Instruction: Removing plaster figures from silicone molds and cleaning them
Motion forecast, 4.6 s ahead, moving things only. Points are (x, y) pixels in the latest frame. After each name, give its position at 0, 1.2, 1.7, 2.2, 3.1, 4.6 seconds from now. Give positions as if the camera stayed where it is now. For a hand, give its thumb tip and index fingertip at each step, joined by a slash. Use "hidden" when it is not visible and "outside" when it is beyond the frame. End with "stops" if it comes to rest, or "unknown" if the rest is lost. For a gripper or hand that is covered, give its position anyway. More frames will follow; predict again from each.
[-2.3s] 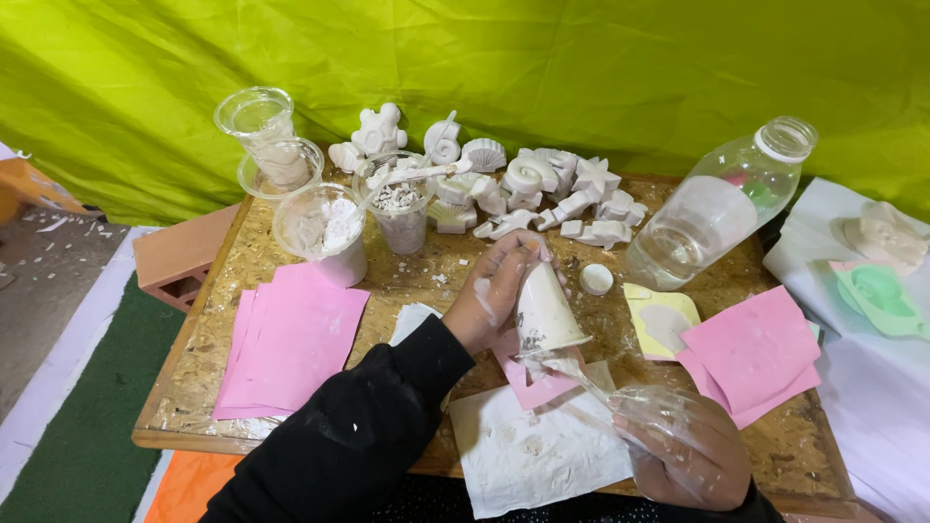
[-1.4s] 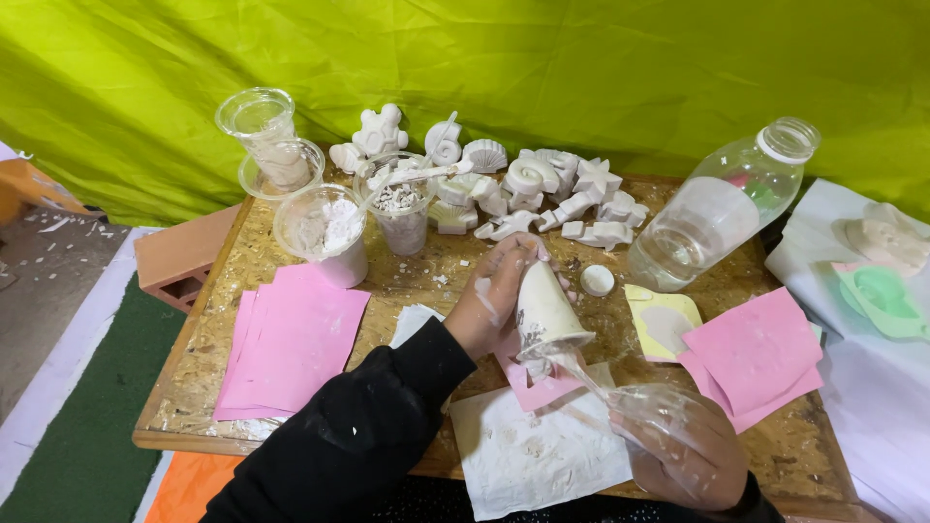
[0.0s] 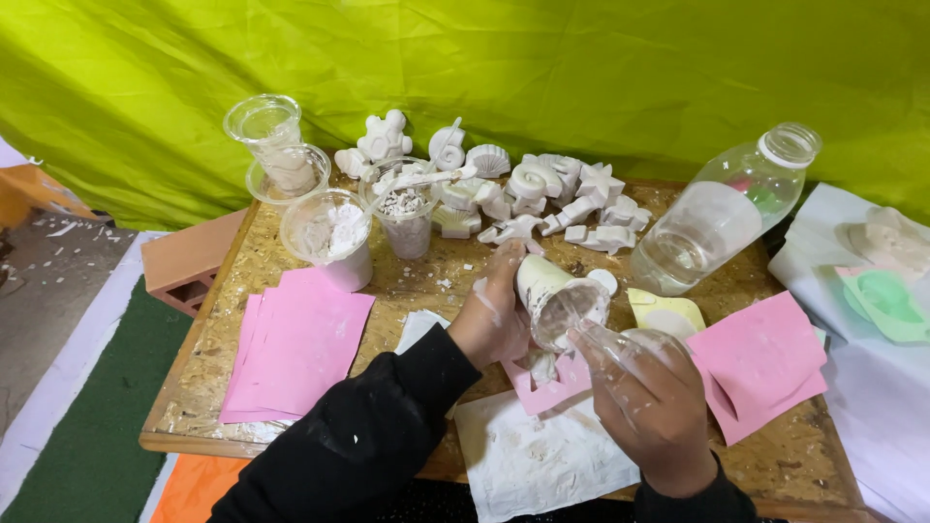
small plastic cup of plaster mix: (558, 301) (554, 308) (554, 310) (551, 313) (540, 282) (584, 267)
clear plastic spoon: (584, 328) (586, 365) (592, 389) (587, 391) (578, 383) (624, 279)
left hand: (519, 241)/(529, 255) (532, 238)/(546, 260) (532, 240)/(550, 260) (535, 242)/(550, 263) (498, 226)/(510, 235) (579, 326)/(574, 256)
right hand: (595, 355)/(582, 341) (622, 412)/(614, 399) (643, 458)/(641, 439) (645, 444)/(631, 436) (634, 428)/(615, 419) (650, 282)/(650, 252)

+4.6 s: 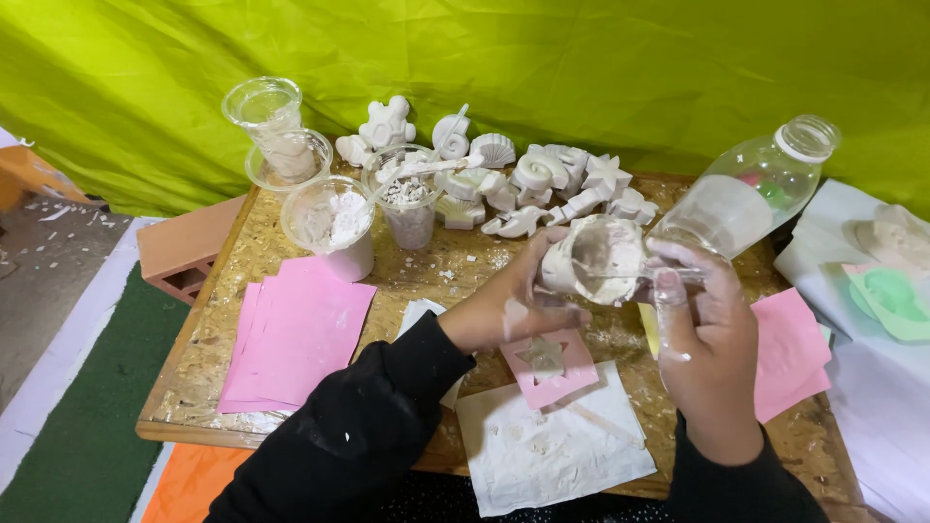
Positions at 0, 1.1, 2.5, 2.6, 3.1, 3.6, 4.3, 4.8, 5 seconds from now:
small plastic cup of plaster mix: (593, 260) (477, 255) stops
pink star silicone mold: (548, 362) (548, 362) (543, 323) (545, 316) (541, 320) stops
left hand: (587, 320)/(582, 248) (485, 305)/(495, 252) (506, 317)/(509, 335) (510, 313)/(510, 333) (504, 319)/(503, 338) (502, 318)/(502, 335) (500, 322)/(500, 342) stops
right hand: (662, 277)/(662, 246) (573, 296)/(581, 262) (573, 308)/(573, 268) (572, 303)/(578, 259) (573, 308)/(574, 262) (577, 315)/(576, 269) (575, 319)/(570, 273) (550, 341)/(558, 268) (528, 350)/(538, 273)

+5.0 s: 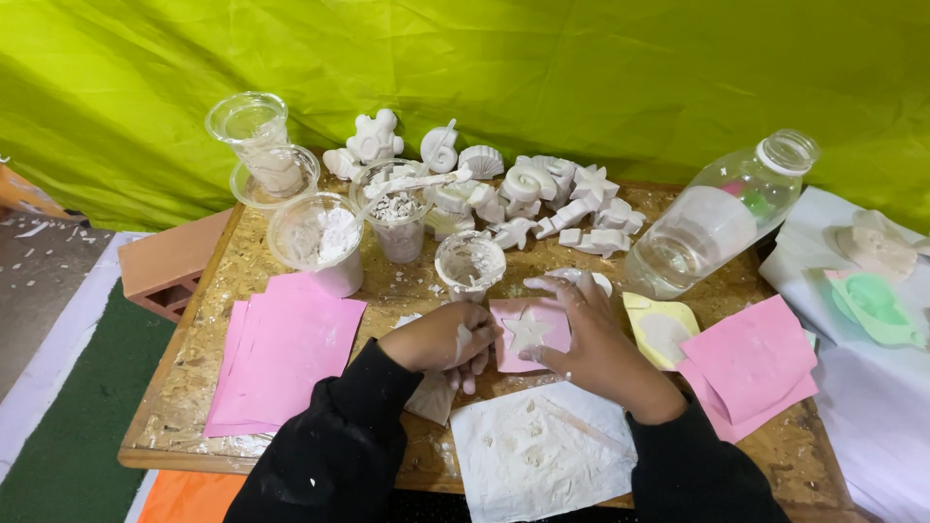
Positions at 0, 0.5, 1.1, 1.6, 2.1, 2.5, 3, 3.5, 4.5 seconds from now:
pink paper sheet: (750, 353) (750, 353) (750, 353) (750, 353) (750, 353) (780, 357) (569, 422) (570, 409) (555, 441)
pink paper sheet: (757, 414) (757, 414) (757, 414) (757, 414) (757, 414) (757, 414) (757, 414) (757, 414) (721, 330)
left hand: (495, 331)/(493, 354) (492, 329)/(493, 352) (498, 328)/(499, 352) (494, 331)/(495, 353) (503, 340)/(484, 363) (507, 328)/(487, 368) (492, 394)/(481, 397) (511, 382)/(508, 383) (518, 393)/(507, 395)
right hand: (523, 360)/(531, 283) (551, 318)/(563, 271) (557, 308)/(571, 277) (541, 322)/(543, 310) (687, 329)/(694, 287) (736, 394)/(754, 353) (648, 454)/(650, 440) (677, 414)/(706, 368) (647, 375)/(639, 339)

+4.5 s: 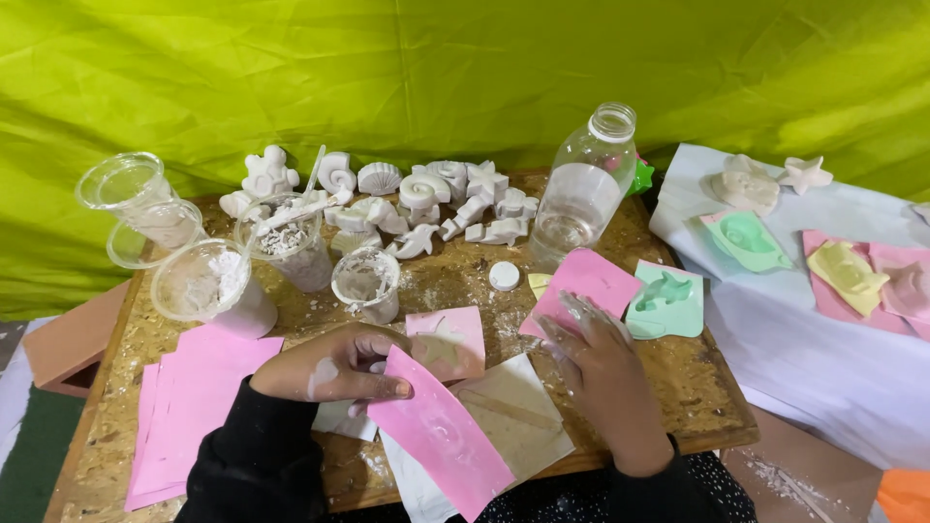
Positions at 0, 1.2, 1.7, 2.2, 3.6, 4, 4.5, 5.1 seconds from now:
pink paper sheet: (440, 431) (443, 438) (441, 438) (434, 435) (431, 442) (432, 440) (437, 433) (443, 399)
pink paper sheet: (584, 295) (566, 308) (566, 322) (566, 322) (561, 305) (559, 306) (604, 271) (792, 227)
yellow shell silicone mold: (539, 285) (539, 285) (539, 285) (539, 285) (539, 285) (525, 278) (582, 289) (777, 229)
green oval-cavity silicone mold: (745, 240) (745, 240) (732, 238) (672, 281) (616, 236) stops
left hand: (411, 395)/(404, 399) (415, 397)/(393, 401) (414, 401)/(396, 406) (407, 399)/(392, 404) (406, 407)/(393, 409) (410, 400)/(390, 406) (411, 397)/(393, 403) (412, 376)/(402, 382)
right hand: (550, 349)/(537, 317) (591, 353)/(569, 312) (731, 257)/(750, 222) (680, 313)/(676, 290) (584, 353)/(561, 316) (582, 342)/(554, 309) (613, 293)/(604, 309) (807, 245)/(798, 222)

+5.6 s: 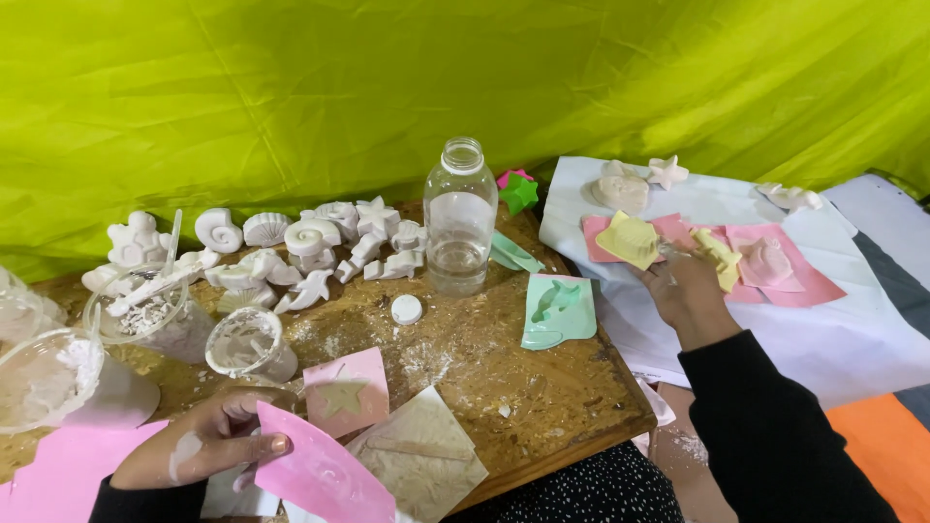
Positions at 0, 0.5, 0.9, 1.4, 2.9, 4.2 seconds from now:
pink paper sheet: (323, 469) (297, 410) (405, 333) (358, 506) (422, 359) (417, 344)
pink paper sheet: (647, 237) (608, 260) stops
yellow shell silicone mold: (629, 238) (597, 259) stops
left hand: (289, 444)/(277, 457) (237, 410)/(247, 417) (214, 423)/(219, 406) (76, 435)/(117, 441) (327, 403)/(326, 367) (328, 412)/(324, 389)
right hand: (659, 251)/(666, 235) (488, 354)/(501, 280) (436, 371)/(441, 339) (427, 501)/(375, 468) (467, 393)/(446, 359) (456, 369)/(451, 351)

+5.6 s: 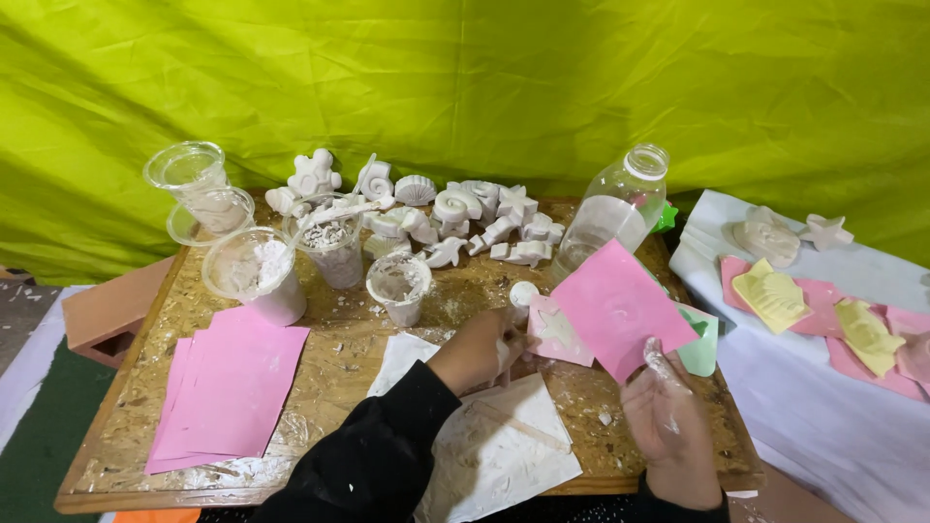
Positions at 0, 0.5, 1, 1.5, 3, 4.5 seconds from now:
pink paper sheet: (622, 309) (649, 335) (610, 349) (562, 400) (614, 322) (592, 339)
left hand: (525, 348)/(530, 320) (482, 374)/(485, 374) (406, 439)/(410, 419) (376, 394)/(369, 398) (425, 475)/(423, 426) (400, 430)/(414, 397)
right hand: (653, 347)/(655, 343) (693, 357)/(699, 411) (643, 403)/(632, 355) (622, 408)/(597, 419) (669, 381)/(665, 327) (647, 369)/(629, 395)

